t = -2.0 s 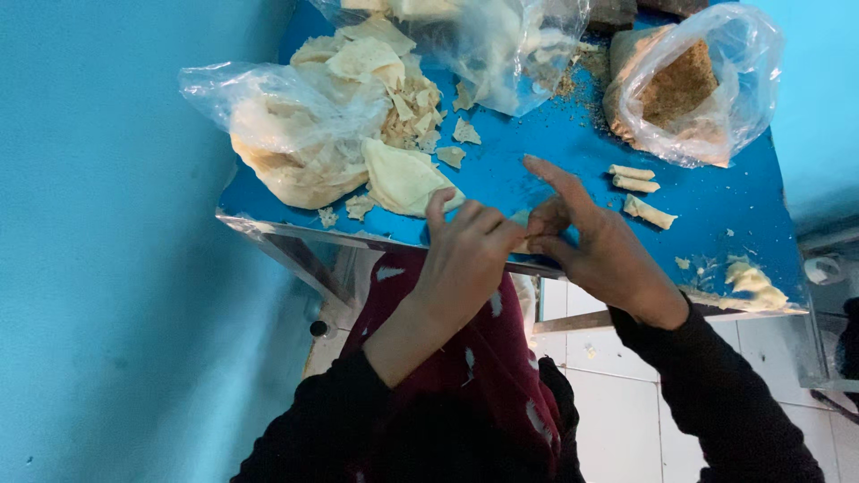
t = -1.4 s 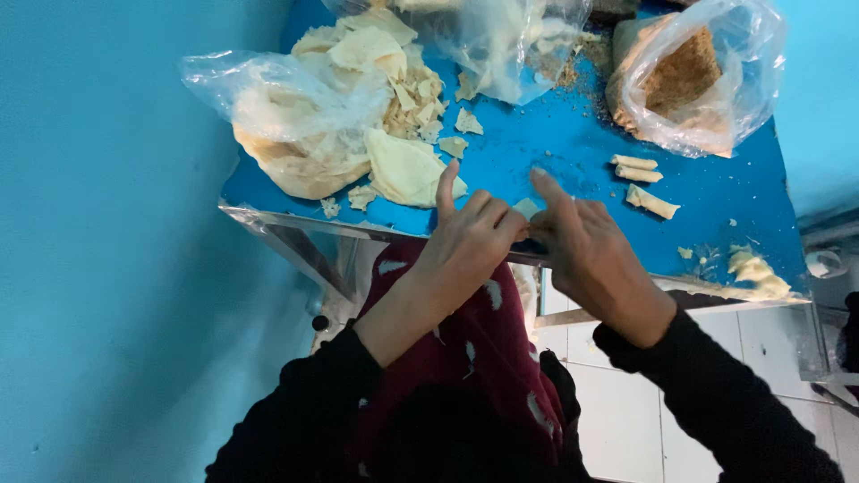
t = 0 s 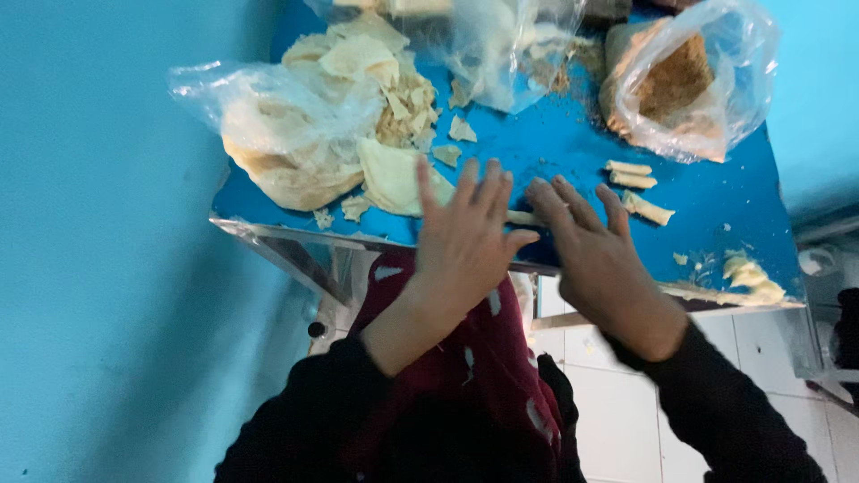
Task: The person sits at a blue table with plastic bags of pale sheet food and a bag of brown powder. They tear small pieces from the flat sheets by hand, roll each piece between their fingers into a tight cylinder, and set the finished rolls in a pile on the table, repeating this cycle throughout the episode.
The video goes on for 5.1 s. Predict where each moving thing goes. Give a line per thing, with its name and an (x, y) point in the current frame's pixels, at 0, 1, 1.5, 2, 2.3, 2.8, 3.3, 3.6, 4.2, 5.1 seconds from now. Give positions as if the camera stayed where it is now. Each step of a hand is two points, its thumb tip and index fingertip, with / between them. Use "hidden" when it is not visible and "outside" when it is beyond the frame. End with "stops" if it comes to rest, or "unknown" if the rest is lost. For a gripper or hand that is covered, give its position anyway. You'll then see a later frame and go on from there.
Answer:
pale pastry wrapper: (522, 217) (643, 174) stops
pale pastry wrapper: (395, 177) (425, 192) (520, 208) (551, 235) (555, 238) (579, 254) (559, 238) (538, 226) stops
left hand: (535, 233)/(508, 171) (411, 171)/(406, 174) (510, 249)/(496, 170) (530, 211)/(546, 238) (543, 232)/(547, 230) (532, 221)/(541, 252) (555, 228)/(565, 219) (525, 235)/(532, 207) (512, 269)/(519, 245) (501, 262)/(515, 244)
right hand: (576, 248)/(535, 185) (436, 178)/(422, 108) (545, 180)/(521, 113) (600, 211)/(584, 148) (615, 220)/(601, 163) (601, 246)/(601, 170) (588, 238)/(590, 161) (709, 249)/(700, 201) (776, 326)/(732, 286) (582, 203)/(547, 181)

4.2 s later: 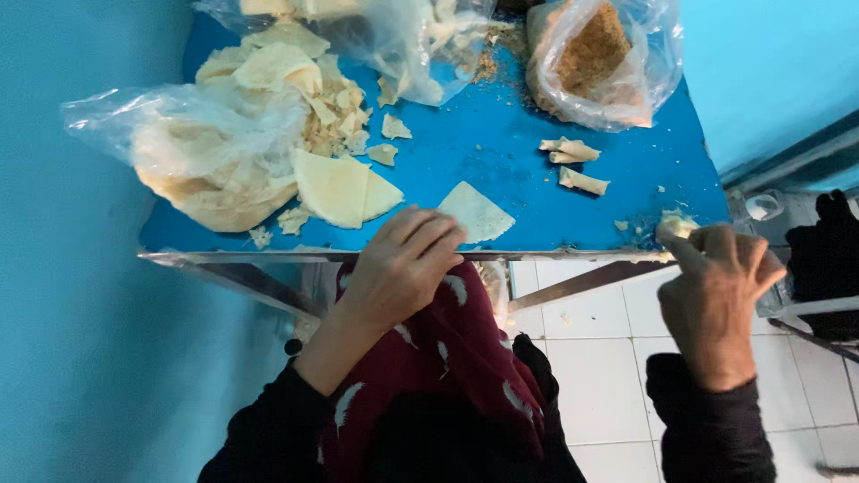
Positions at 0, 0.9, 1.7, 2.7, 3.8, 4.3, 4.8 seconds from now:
left hand: (456, 260)/(457, 235) (443, 255)/(453, 235) (446, 255)/(456, 237) (431, 224)/(414, 211) (438, 216)/(433, 206) (436, 246)/(454, 230) (445, 221)/(452, 213)
right hand: (711, 276)/(668, 245) (514, 186)/(477, 169) (627, 106)/(596, 92) (568, 91)/(584, 44) (513, 226)/(489, 185) (490, 247)/(479, 191) (474, 228)/(460, 177)

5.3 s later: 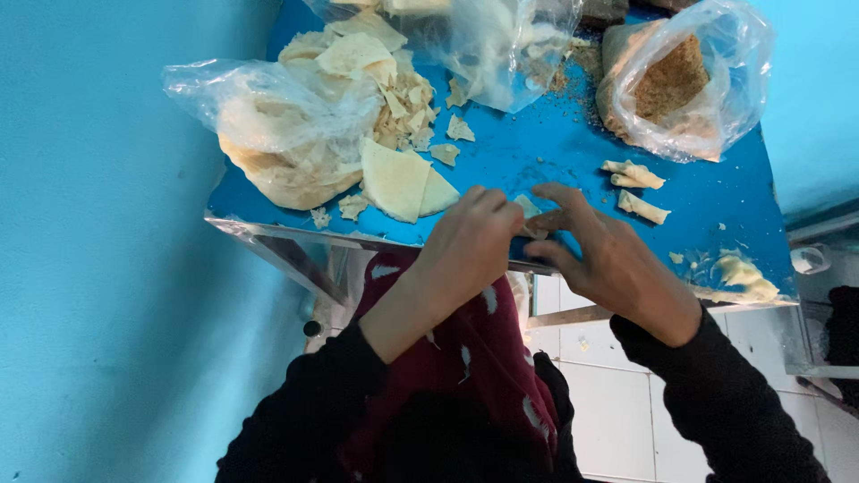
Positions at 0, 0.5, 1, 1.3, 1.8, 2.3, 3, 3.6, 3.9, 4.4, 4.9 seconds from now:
pale pastry wrapper: (526, 217) (520, 212) (525, 222) (526, 211) (529, 231) (534, 211) (645, 193) (655, 195) stops
pale pastry wrapper: (395, 180) (395, 180) (395, 180) (395, 180) (395, 180) (395, 180) (424, 172) (531, 194) (537, 199) (518, 208) (573, 174)
left hand: (506, 230)/(511, 225) (503, 245)/(513, 221) (513, 216)/(517, 218) (507, 224)/(512, 214) (502, 259)/(506, 246) (502, 215)/(477, 151) (423, 150)/(408, 147) (517, 215)/(520, 179) (527, 229)/(522, 186) (517, 223)/(511, 191) (430, 180)/(427, 128)
right hand: (536, 250)/(538, 194) (533, 235)/(523, 194) (545, 223)/(543, 158) (545, 230)/(547, 170) (556, 246)/(558, 195) (592, 234)/(550, 174) (659, 185)/(681, 139) (542, 236)/(593, 170) (543, 229)/(583, 170) (541, 229)/(571, 183) (586, 201)/(597, 153)

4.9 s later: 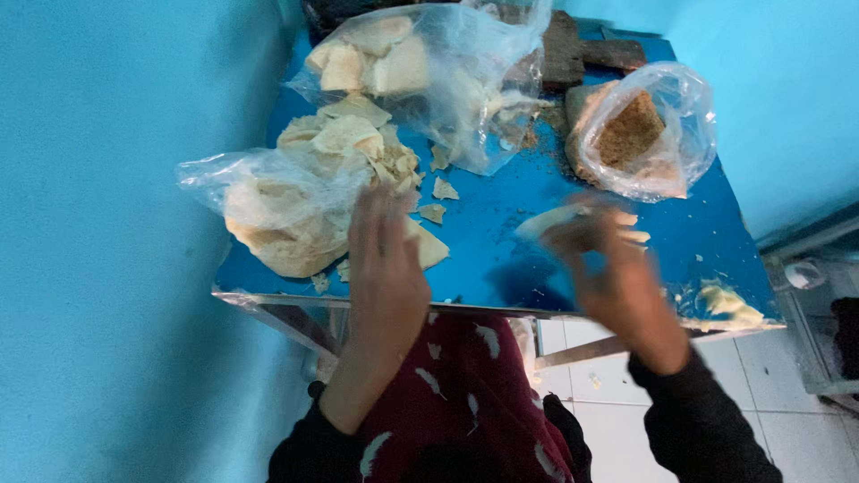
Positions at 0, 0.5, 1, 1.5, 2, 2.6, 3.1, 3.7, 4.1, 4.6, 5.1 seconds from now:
pale pastry wrapper: (550, 224) (519, 270) stops
left hand: (419, 244)/(412, 199) (501, 304)/(501, 277) (499, 317)/(505, 287) (494, 316)/(503, 288) (486, 313)/(499, 289) (493, 314)/(502, 287) (495, 311)/(503, 283) (482, 279)/(471, 269) (482, 284)/(465, 274) (481, 282)/(469, 275) (492, 277)/(480, 274)
right hand: (563, 250)/(566, 208) (762, 349)/(721, 303) (745, 339)/(706, 314) (545, 265)/(498, 244) (591, 274)/(541, 268) (601, 134)/(606, 128) (607, 148)/(615, 149) (628, 131)/(648, 96) (509, 266)/(514, 229) (529, 278)/(516, 235) (550, 271)/(539, 227)

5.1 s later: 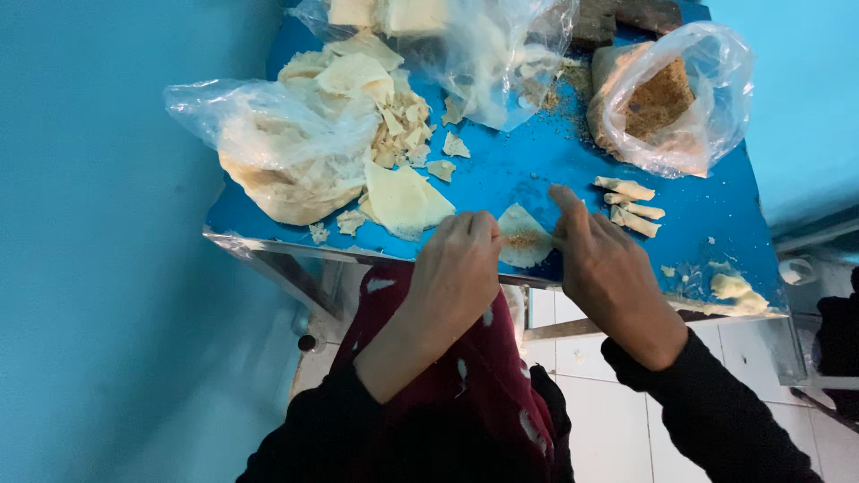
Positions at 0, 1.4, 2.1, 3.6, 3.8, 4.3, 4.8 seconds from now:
pale pastry wrapper: (522, 237) (522, 225) (521, 220) (526, 229) (527, 224) (635, 196) (641, 198)
pale pastry wrapper: (399, 199) (399, 199) (399, 199) (399, 199) (404, 200) (418, 202) (459, 203)
left hand: (500, 241)/(488, 236) (502, 248)/(513, 233) (503, 249)/(511, 234) (534, 259)/(513, 211) (458, 212)/(442, 163) (411, 189)/(407, 183) (455, 198)/(444, 186)
right hand: (563, 239)/(558, 190) (534, 231)/(526, 170) (549, 242)/(535, 191) (561, 263)/(542, 213) (569, 238)/(551, 176) (664, 200)/(671, 156) (492, 250)/(526, 156)

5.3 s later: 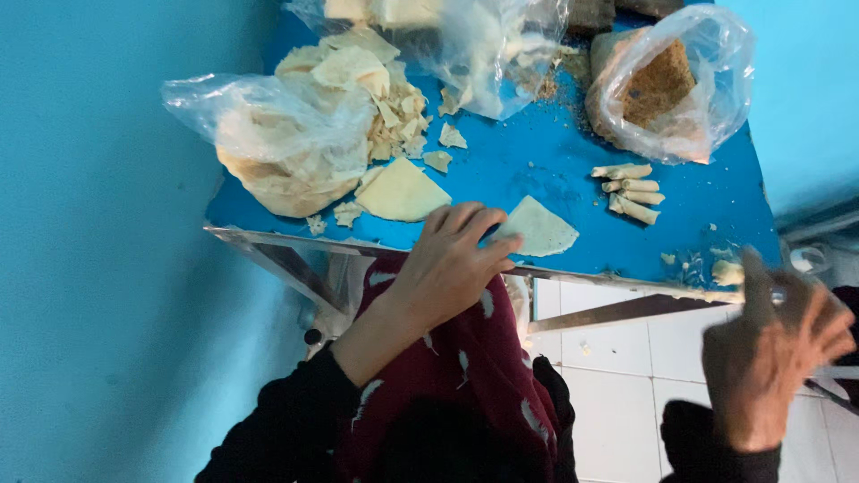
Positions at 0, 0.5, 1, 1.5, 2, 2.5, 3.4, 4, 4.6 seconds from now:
left hand: (507, 266)/(515, 240) (506, 271)/(515, 250) (501, 270)/(512, 249) (503, 267)/(516, 245) (506, 264)/(516, 239) (497, 245)/(490, 226) (494, 237)/(483, 235) (511, 257)/(524, 238) (512, 242)/(518, 232)
right hand: (753, 326)/(739, 271) (625, 249)/(578, 226) (574, 226)/(550, 207) (670, 82)/(659, 60) (619, 87)/(616, 75) (646, 80)/(688, 38) (590, 246)/(579, 203) (573, 243)/(571, 195) (555, 261)/(548, 199)

